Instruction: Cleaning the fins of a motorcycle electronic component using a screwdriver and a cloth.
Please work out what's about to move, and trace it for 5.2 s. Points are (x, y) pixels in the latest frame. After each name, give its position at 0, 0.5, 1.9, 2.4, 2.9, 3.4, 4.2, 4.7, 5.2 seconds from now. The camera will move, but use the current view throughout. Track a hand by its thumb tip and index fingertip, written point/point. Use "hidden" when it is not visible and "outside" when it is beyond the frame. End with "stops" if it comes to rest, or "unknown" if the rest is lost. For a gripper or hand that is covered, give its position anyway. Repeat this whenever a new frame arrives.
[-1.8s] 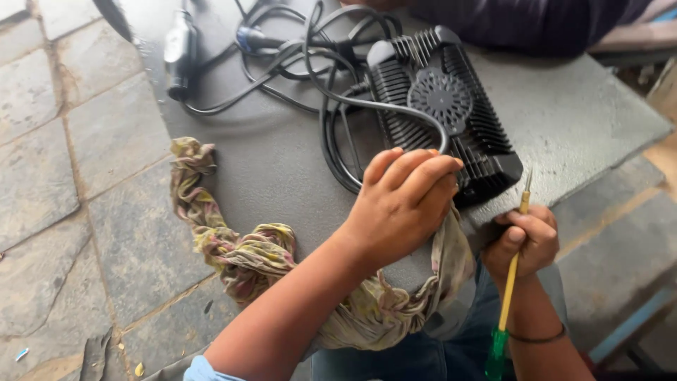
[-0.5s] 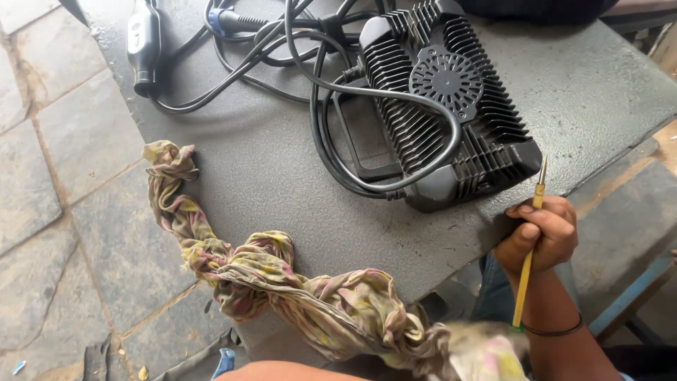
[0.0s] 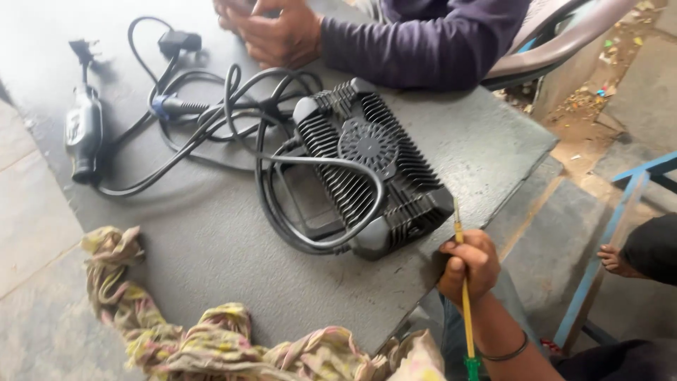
yellow screwdriver with green handle: (467, 304) (466, 299) (472, 299) (477, 302) (473, 304) (477, 304) (482, 302) (481, 306) (518, 310)
twisted patterned cloth: hidden (294, 322) (253, 356) (256, 354) (256, 344) (262, 343) (267, 351) (270, 359) (264, 363)
black finned electronic unit with cables: (372, 164) (372, 164) (372, 164) (372, 164) (372, 164) (395, 164) (388, 174) (386, 179) (369, 182)
right hand: (454, 258)/(457, 247) (452, 266)/(455, 259) (455, 258)/(459, 250) (457, 257)/(463, 248) (455, 259)/(460, 249) (460, 259)/(464, 249) (467, 260)/(468, 248) (464, 261)/(468, 250) (509, 276)/(497, 251)

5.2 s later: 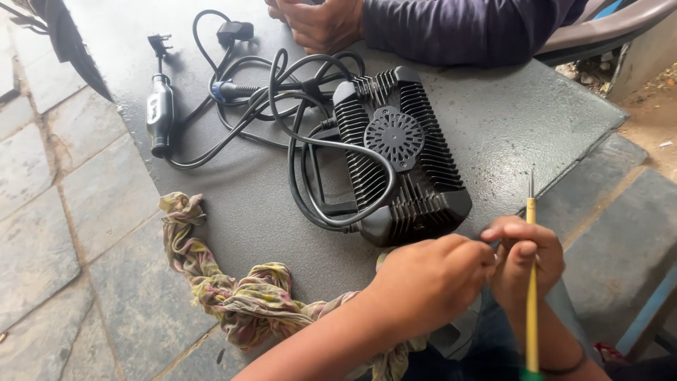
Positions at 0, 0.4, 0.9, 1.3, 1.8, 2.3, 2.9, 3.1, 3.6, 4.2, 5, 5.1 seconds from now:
yellow screwdriver with green handle: (531, 291) (543, 294) (569, 291) (547, 307) (530, 249) (421, 184) (416, 183) (436, 185) (452, 153) (419, 107) (471, 131) (463, 131)
twisted patterned cloth: (270, 307) (271, 302) (271, 305) (263, 321) (250, 323) (243, 309) (244, 306) (241, 309) (240, 308) (240, 310) (254, 303) (256, 303)
left hand: (486, 274)/(489, 262) (481, 259)/(469, 236) (495, 277)/(500, 245) (457, 291)/(466, 272) (451, 270)/(433, 256) (396, 224)/(373, 199) (390, 218)/(367, 180) (389, 223)/(366, 181) (394, 220)/(365, 183) (401, 217)/(367, 183) (432, 263)/(418, 254) (431, 265)/(420, 261)
right hand: (525, 256)/(518, 230) (491, 266)/(512, 253) (520, 240)/(543, 237) (494, 248)/(520, 250) (471, 200)/(496, 199) (371, 151)/(387, 142) (362, 153)/(378, 138) (368, 135)/(378, 105) (422, 135)/(423, 166) (360, 114)/(388, 152) (415, 119)/(433, 172) (408, 115)/(432, 171)

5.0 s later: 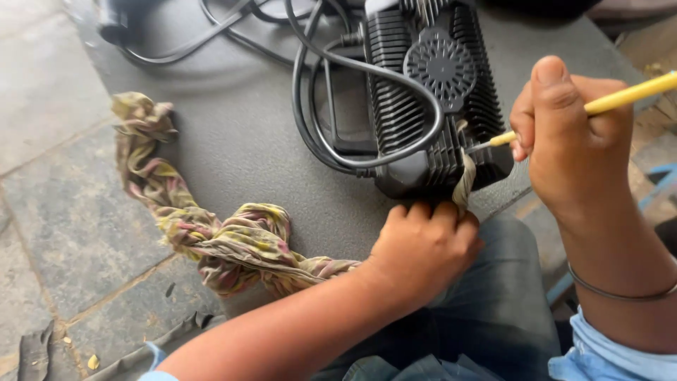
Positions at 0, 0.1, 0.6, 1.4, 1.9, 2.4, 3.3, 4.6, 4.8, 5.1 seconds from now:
yellow screwdriver with green handle: (619, 98) (607, 97) (611, 151) (611, 124) (659, 171) (643, 323) (590, 276) (623, 303) (618, 309) (636, 323)
twisted patterned cloth: (256, 249) (259, 249) (254, 246) (253, 238) (255, 246) (261, 266) (278, 247) (259, 258) (264, 269) (294, 252)
left hand: (473, 249)/(459, 235) (472, 250)/(461, 243) (470, 247)/(458, 242) (460, 244)/(454, 242) (486, 240)/(478, 219) (496, 252)/(465, 207) (506, 262)/(484, 196) (490, 209)/(453, 212) (494, 203)/(431, 187) (463, 191)/(444, 184)
right hand: (551, 65)/(525, 144) (543, 59)/(525, 143) (553, 104)/(527, 168) (559, 78)/(534, 152) (539, 112)/(522, 175) (604, 227)/(537, 251) (578, 222)/(528, 252) (627, 259)/(557, 265) (620, 264)/(553, 274) (646, 279)/(575, 281)

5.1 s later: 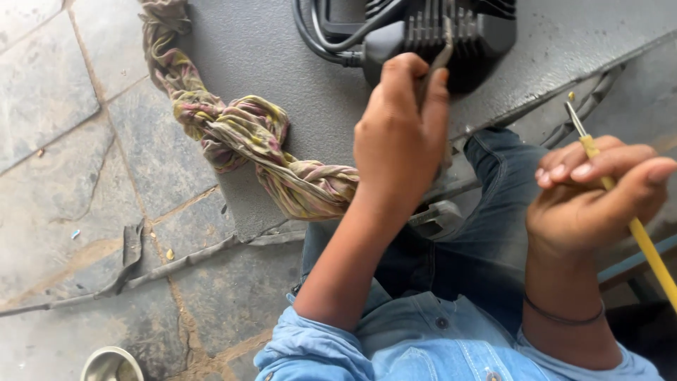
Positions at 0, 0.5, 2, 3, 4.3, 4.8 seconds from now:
yellow screwdriver with green handle: (638, 233) (637, 260) (515, 173) (498, 158) (602, 223) (596, 220)
twisted patterned cloth: (254, 143) (254, 136) (231, 129) (239, 111) (254, 134) (250, 126)
left hand: (442, 76)/(420, 67) (449, 85)/(440, 68) (432, 106)/(426, 53) (432, 96)/(432, 48) (451, 131)/(454, 94) (435, 86)/(388, 103)
right hand: (668, 184)/(583, 186) (660, 183)/(573, 187) (497, 87)/(480, 104) (494, 98)/(481, 127) (620, 134)/(559, 132) (603, 152)/(562, 140)

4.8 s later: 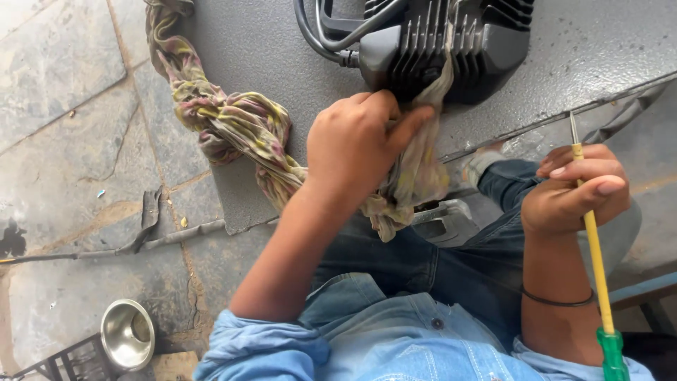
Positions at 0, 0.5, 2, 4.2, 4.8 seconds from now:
yellow screwdriver with green handle: (597, 259) (595, 257) (636, 151) hidden hidden
twisted patterned cloth: (254, 140) (256, 144) (291, 149) stops
left hand: (431, 113)/(386, 126) (401, 91)/(380, 121) outside unknown
right hand: (608, 191)/(571, 172) (604, 180)/(568, 166) (524, 124)/(517, 121) (531, 133)/(519, 133) (525, 121)/(520, 119)

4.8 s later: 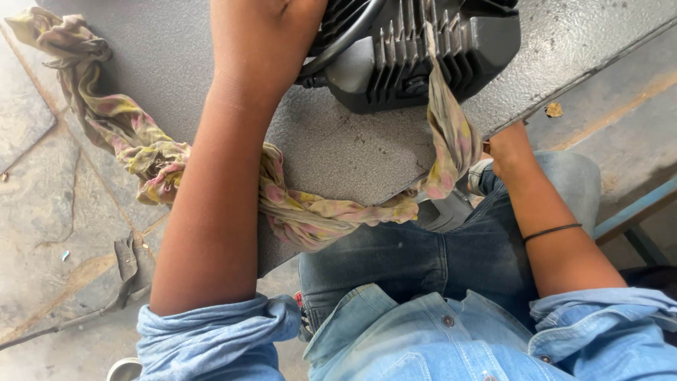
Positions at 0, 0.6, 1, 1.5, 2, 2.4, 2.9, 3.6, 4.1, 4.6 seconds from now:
yellow screwdriver with green handle: hidden hidden (599, 59) (650, 52) (598, 85) (539, 71) hidden hidden (556, 213) (523, 259)
left hand: outside/(305, 1) outside/(296, 2) outside outside outside outside outside outside outside outside
right hand: (488, 99)/(482, 96) (483, 107)/(481, 103) (518, 86)/(516, 87) (545, 74)/(532, 75) (561, 74)/(548, 78) (536, 63)/(521, 72) (466, 79)/(463, 85) (440, 99)/(442, 91) (525, 203)/(517, 197) (517, 258)/(511, 239)

